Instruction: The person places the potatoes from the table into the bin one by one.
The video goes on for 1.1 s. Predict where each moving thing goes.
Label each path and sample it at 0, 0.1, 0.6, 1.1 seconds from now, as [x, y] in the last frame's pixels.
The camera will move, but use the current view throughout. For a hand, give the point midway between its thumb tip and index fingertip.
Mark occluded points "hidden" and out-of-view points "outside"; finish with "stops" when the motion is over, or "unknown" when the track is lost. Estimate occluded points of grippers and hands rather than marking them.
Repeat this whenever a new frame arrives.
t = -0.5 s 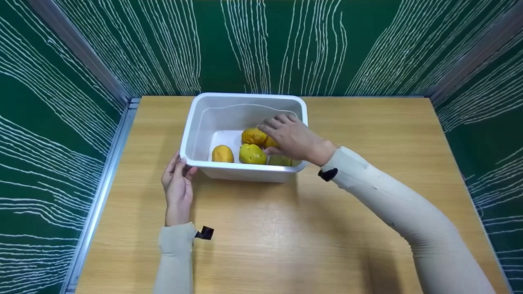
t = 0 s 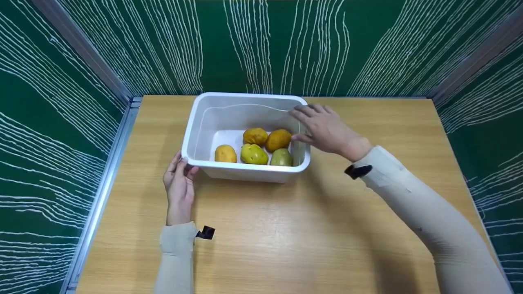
right hand: [300, 124] [306, 123] [332, 124] [351, 132]

